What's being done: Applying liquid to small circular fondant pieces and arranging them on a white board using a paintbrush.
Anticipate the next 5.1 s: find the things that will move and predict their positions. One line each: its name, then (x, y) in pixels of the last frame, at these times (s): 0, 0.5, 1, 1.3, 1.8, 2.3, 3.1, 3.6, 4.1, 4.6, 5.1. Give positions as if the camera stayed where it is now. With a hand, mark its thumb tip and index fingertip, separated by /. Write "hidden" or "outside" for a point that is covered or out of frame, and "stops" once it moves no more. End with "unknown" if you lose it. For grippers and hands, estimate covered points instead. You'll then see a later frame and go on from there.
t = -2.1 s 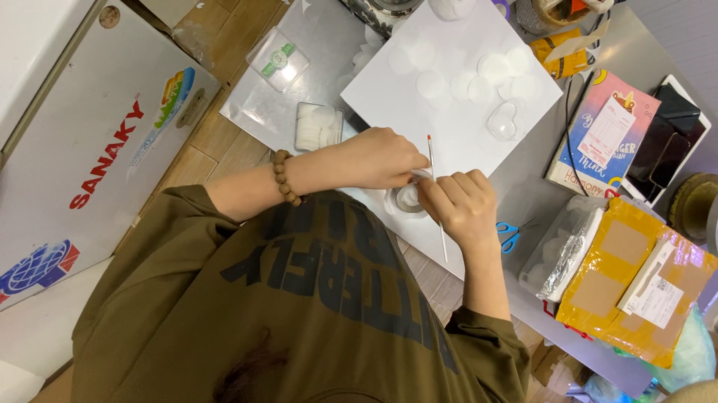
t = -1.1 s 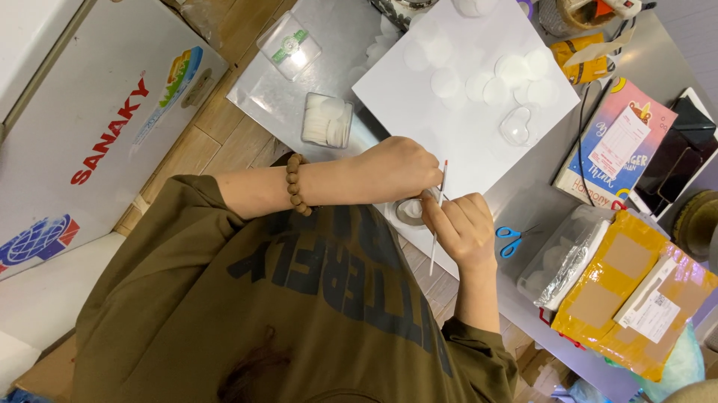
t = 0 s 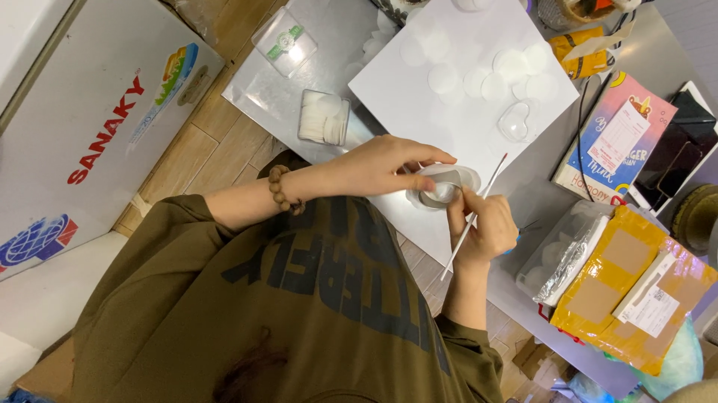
thin white paintbrush: (472, 217) (455, 203) (444, 212) (444, 220) (441, 224) (480, 212) (455, 209) (448, 215) (462, 233) (527, 263) (490, 253)
round metal ring cutter: (441, 190) (418, 198) (412, 205) (412, 210) (411, 207) (443, 184) (419, 198) (413, 207) (425, 210) (506, 232) (446, 214)
white layered petal flower: (445, 185) (420, 192) (414, 197) (411, 204) (416, 199) (449, 175) (422, 188) (414, 201) (424, 196) (408, 174) (420, 170)
left hand: (435, 187)/(452, 159) (430, 177)/(443, 161) (418, 178)/(419, 171) (420, 182)/(417, 177) (424, 175)/(419, 172) (418, 190)/(434, 156) (422, 190)/(437, 176) (417, 167)/(416, 172) (412, 177)/(422, 169) (407, 151)/(412, 144) (412, 145)/(422, 138)
right hand: (462, 187)/(462, 189) (440, 179)/(441, 187) (432, 185)/(432, 197) (436, 190)/(433, 203) (432, 197)/(430, 208) (466, 183)/(468, 189) (444, 184)/(438, 191) (435, 189)/(433, 198) (454, 204)/(445, 217) (526, 236)/(522, 243) (493, 227)/(494, 235)

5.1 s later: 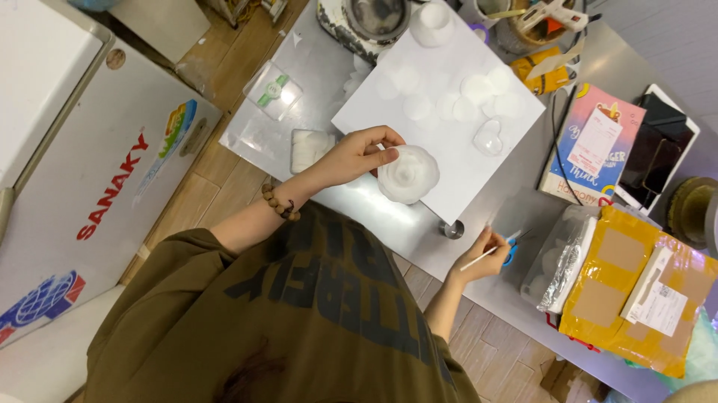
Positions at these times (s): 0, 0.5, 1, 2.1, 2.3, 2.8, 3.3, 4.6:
thin white paintbrush: (490, 251) (435, 208) (422, 199) (492, 172) (518, 191) (554, 196) (508, 198) (489, 256)
white layered petal flower: (407, 175) (427, 153) (428, 140) (471, 31) (504, 40) (531, 166) (498, 178) (485, 192)
white layered petal flower: (432, 23) (432, 23) (432, 23) (432, 23) (432, 23) (432, 23) (432, 23) (527, 166)
left hand: (396, 152)/(405, 146) (396, 131)/(417, 124) (390, 130)/(413, 106) (471, 29)/(477, 29) (504, 44)/(508, 46) (541, 142)/(556, 140) (409, 95)/(421, 77) (519, 176)/(530, 145)
right hand: (489, 225)/(491, 233) (438, 175)/(456, 157) (423, 173)/(444, 158) (477, 155)/(492, 140) (506, 161)/(522, 152) (544, 174)/(566, 171) (509, 179)/(521, 178) (487, 239)/(491, 232)

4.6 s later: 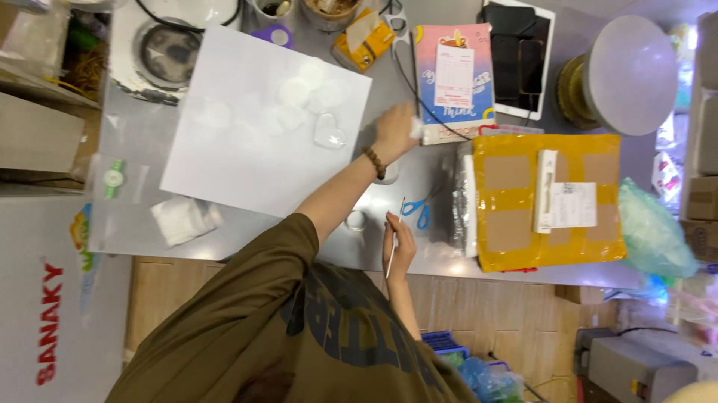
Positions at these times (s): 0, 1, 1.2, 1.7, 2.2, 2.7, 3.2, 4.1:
thin white paintbrush: (395, 238) (377, 232) (365, 230) (326, 229) (298, 208) (313, 220) (302, 217) (284, 157)
round metal ring cutter: (357, 221) (351, 223) (356, 225) (312, 213) (252, 174) stops
white layered petal flower: (414, 128) (357, 141) (357, 141) hidden hidden hidden hidden hidden
left hand: (416, 139)/(410, 105) (328, 242)/(327, 245) (294, 252)/(293, 256) (232, 227)/(251, 207) (244, 193)/(241, 155) (214, 109)/(203, 102) (225, 135)/(224, 126) (178, 212)/(171, 203)
right hand: (388, 223)/(386, 216) (359, 229)/(368, 215) (357, 224)/(361, 216) (305, 206)/(314, 206) (283, 204)/(283, 192) (300, 213)/(302, 201) (282, 202)/(293, 195) (260, 143)/(274, 153)

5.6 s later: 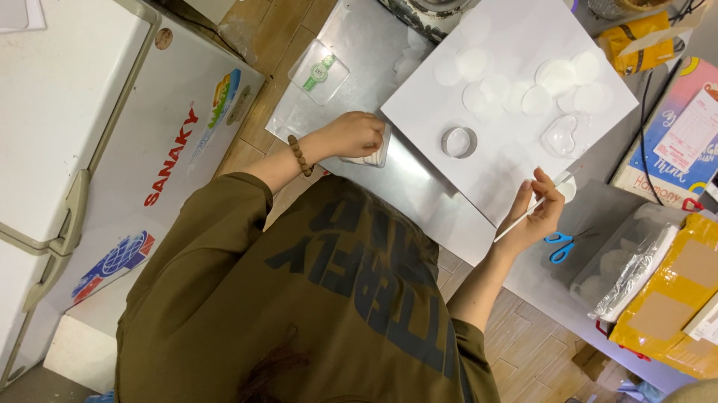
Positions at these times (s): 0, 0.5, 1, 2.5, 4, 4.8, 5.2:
thin white paintbrush: (534, 207) (531, 208) (531, 208) (536, 215) (502, 180) (493, 173) (492, 173)
small stack of white discs: (370, 152) (377, 152) (379, 152) (523, 79) stops
left hand: (373, 148)/(371, 147) (384, 144)/(383, 145) (385, 142)/(380, 146) (499, 56)/(498, 50) (479, 146)/(483, 136) (454, 149)/(470, 131) (453, 151)/(470, 132)
right hand: (529, 178)/(533, 184) (524, 181)/(528, 188) (523, 181)/(527, 188) (529, 194)/(531, 197) (480, 155)/(495, 165) (461, 154)/(489, 160) (462, 155)/(489, 160)

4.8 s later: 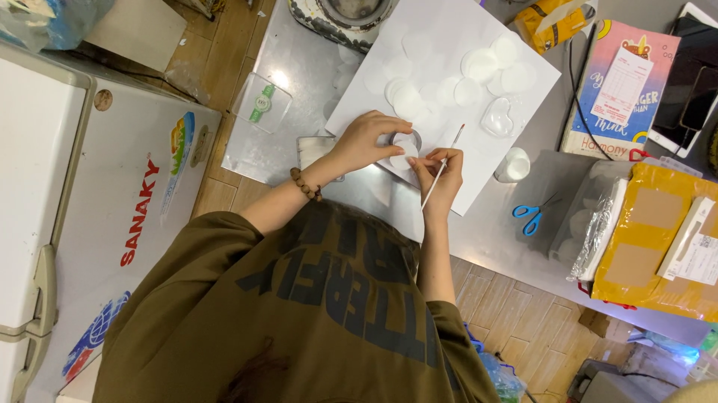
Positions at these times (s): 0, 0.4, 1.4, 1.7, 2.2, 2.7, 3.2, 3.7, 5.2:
thin white paintbrush: (442, 168) (442, 168) (432, 169) (426, 173) (427, 174) (428, 178) (447, 174) (448, 173) (445, 165)
thin white fondant disc: hidden hidden hidden hidden hidden hidden (403, 96) (407, 92) (412, 164)
left hand: (400, 153)/(411, 133) (400, 155)/(411, 134) (400, 157)/(410, 137) (402, 162)/(400, 156) (405, 164)/(399, 161) (407, 119)/(411, 94) (404, 90)/(410, 74) (405, 104)/(412, 82) (399, 161)/(392, 157)
right hand: (408, 156)/(435, 157) (410, 156)/(436, 156) (406, 158)/(420, 166) (412, 171)/(429, 167) (402, 166)/(416, 176) (406, 171)/(422, 174) (429, 163)/(439, 167) (429, 162)/(441, 165) (411, 165)/(440, 159)

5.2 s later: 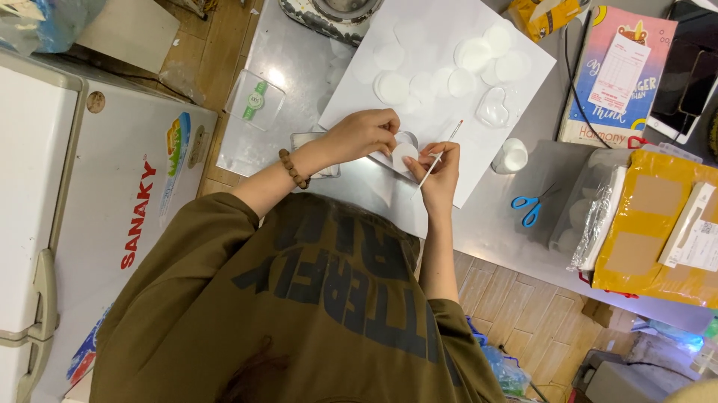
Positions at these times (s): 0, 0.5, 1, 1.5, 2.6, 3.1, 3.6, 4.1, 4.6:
thin white paintbrush: (439, 157) (437, 158) (434, 157) (441, 157) (429, 170) (450, 177) (465, 157) (465, 158) (450, 151)
thin white fondant disc: hidden hidden hidden hidden hidden (421, 85) (432, 136) (424, 162) (411, 153)
left hand: (392, 153)/(384, 150) (393, 152)/(389, 147) (393, 148)/(397, 144) (402, 154)/(394, 153) (401, 154)/(395, 151) (416, 99)/(415, 79) (440, 130)/(447, 121) (404, 147)/(399, 143) (403, 136)/(408, 126)
right hand: (404, 157)/(434, 150) (405, 157)/(433, 150) (404, 156)/(432, 147) (408, 148)/(436, 151) (405, 160)/(419, 172) (434, 166)/(442, 168) (444, 137)/(462, 145) (426, 157)/(460, 159) (412, 151)/(447, 148)

